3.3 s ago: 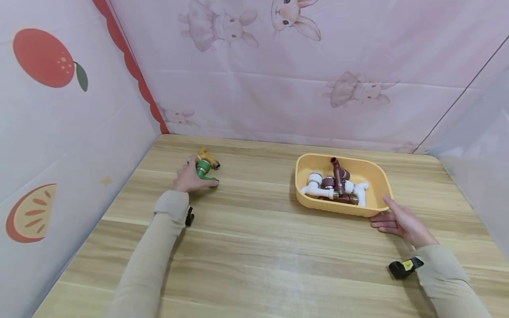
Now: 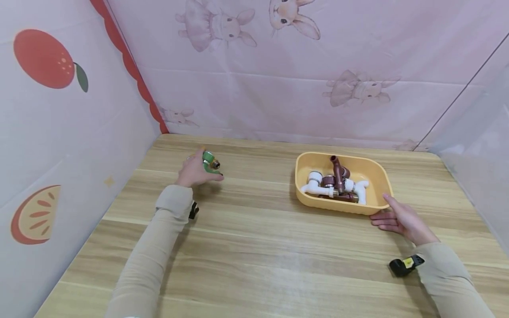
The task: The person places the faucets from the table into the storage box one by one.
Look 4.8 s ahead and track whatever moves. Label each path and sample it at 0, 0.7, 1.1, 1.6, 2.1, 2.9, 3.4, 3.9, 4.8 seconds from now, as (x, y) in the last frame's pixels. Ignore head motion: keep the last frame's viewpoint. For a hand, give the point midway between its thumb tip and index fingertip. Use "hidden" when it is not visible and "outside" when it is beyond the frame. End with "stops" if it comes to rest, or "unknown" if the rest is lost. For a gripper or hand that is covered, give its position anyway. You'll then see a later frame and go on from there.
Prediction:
green faucet: (208, 163) (216, 159) (220, 156) (229, 154) (238, 153) (251, 148) (258, 146) (267, 147) (283, 148)
left hand: (210, 161) (221, 162) (224, 158) (234, 155) (244, 157) (255, 149) (263, 146) (271, 148) (289, 151)

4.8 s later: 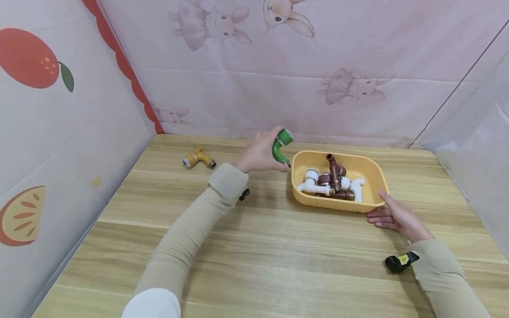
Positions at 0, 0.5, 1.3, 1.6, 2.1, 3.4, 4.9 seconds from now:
green faucet: (279, 145) (291, 144) (315, 145) (319, 146) (330, 149) (352, 162) (361, 184)
left hand: (285, 148) (297, 148) (317, 151) (323, 152) (334, 154) (357, 164) (329, 162)

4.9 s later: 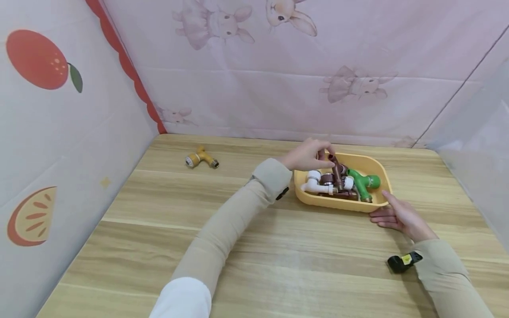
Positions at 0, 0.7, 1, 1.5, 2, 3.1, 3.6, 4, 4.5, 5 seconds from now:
left hand: (330, 161) (313, 159) (305, 160) (290, 160) (272, 159) (246, 154) (234, 150) (224, 149) (213, 147) (203, 148)

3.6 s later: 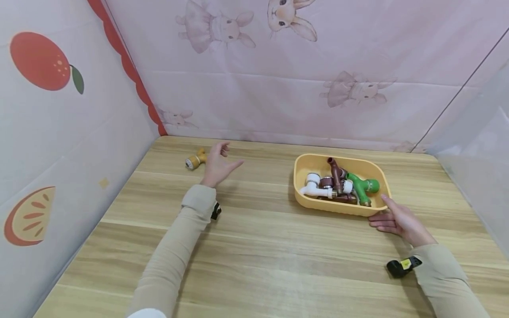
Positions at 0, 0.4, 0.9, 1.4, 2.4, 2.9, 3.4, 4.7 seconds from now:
left hand: (233, 152) (223, 150) (213, 148) (203, 149) (199, 156) (201, 157) (203, 160) (202, 161)

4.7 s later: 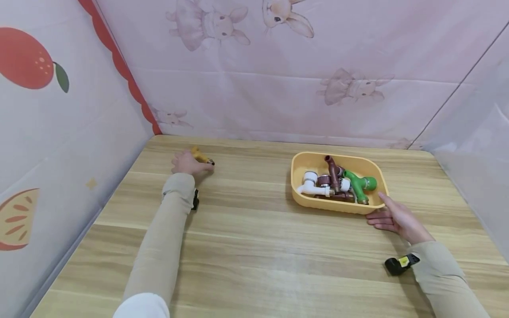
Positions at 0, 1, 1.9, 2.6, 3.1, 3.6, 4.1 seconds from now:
yellow faucet: (199, 155) (202, 152) (208, 146) (217, 149) (226, 140) (233, 138) (242, 139)
left hand: (198, 161) (201, 157) (207, 152) (215, 152) (222, 149) (229, 146) (237, 146)

